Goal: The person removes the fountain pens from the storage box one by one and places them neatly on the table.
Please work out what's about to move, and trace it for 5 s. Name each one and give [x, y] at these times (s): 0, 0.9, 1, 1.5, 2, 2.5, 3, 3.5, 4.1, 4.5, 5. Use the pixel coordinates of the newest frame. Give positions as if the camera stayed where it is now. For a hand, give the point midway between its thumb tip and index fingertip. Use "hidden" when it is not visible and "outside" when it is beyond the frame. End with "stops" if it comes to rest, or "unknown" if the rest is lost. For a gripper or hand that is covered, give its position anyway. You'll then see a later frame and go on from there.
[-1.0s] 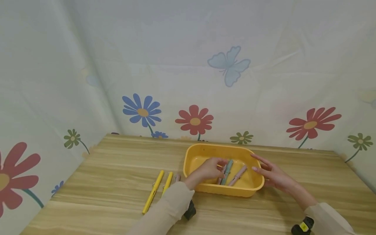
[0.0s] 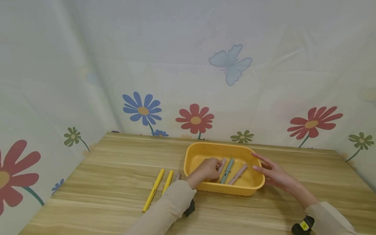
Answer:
pale pink fountain pen: [220, 170] [219, 169] [219, 168] [218, 163] [208, 160] [197, 159] [176, 166] [160, 173] [149, 181] [145, 183] [143, 186]
left hand: [216, 169] [214, 171] [214, 169] [214, 161] [206, 157] [195, 156] [175, 162] [159, 169] [148, 177] [144, 179] [143, 181]

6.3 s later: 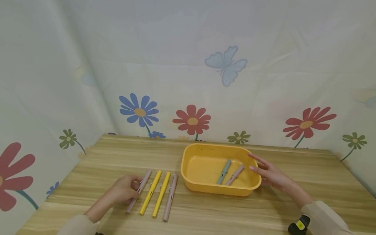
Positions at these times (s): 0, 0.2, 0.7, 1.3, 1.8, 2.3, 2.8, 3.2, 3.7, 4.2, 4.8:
left hand: [138, 187] [138, 187] [137, 183] [145, 175] [157, 168] [175, 162] [192, 157] [207, 156] [222, 159] [227, 167] [223, 169]

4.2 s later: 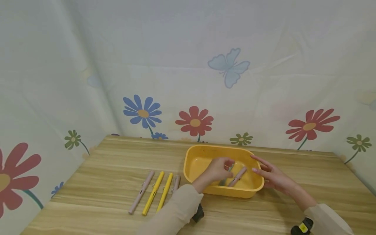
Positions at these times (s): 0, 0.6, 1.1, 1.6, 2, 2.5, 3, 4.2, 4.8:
teal fountain pen: [227, 174] [227, 173] [225, 172] [217, 171] [214, 169] [213, 170] [213, 168] [184, 159] [156, 165]
left hand: [229, 168] [225, 170] [221, 171] [213, 171] [207, 172] [206, 172] [210, 166] [183, 155] [155, 161]

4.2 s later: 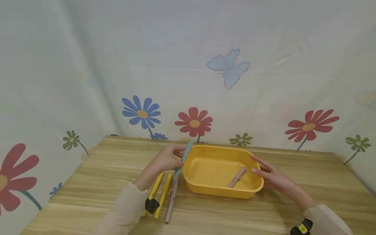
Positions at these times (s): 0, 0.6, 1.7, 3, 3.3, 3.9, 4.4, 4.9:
teal fountain pen: [183, 160] [155, 166] [131, 186] [129, 190] stops
left hand: [182, 156] [154, 162] [130, 180] [129, 185] [129, 185] [129, 180] [139, 168] [165, 162]

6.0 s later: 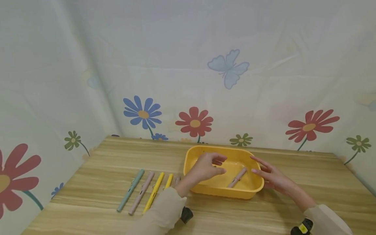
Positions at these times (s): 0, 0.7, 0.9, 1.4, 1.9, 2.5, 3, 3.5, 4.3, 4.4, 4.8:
pale pink fountain pen: [237, 178] [237, 177] [238, 177] [238, 177] [233, 173] [232, 176] [231, 173] [225, 168] [204, 159] [201, 158] [184, 157]
left hand: [222, 164] [239, 172] [238, 175] [234, 179] [230, 173] [227, 178] [227, 172] [222, 166] [202, 156] [198, 156] [182, 154]

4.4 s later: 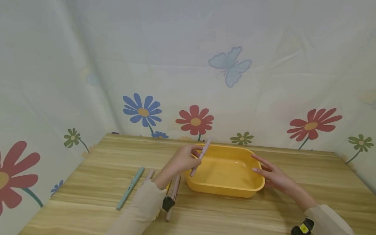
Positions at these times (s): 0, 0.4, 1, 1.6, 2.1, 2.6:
pale pink fountain pen: [201, 157] [184, 155] [161, 159] [142, 165] [130, 172] [123, 180]
left hand: [198, 154] [182, 153] [159, 156] [141, 161] [128, 169] [122, 176]

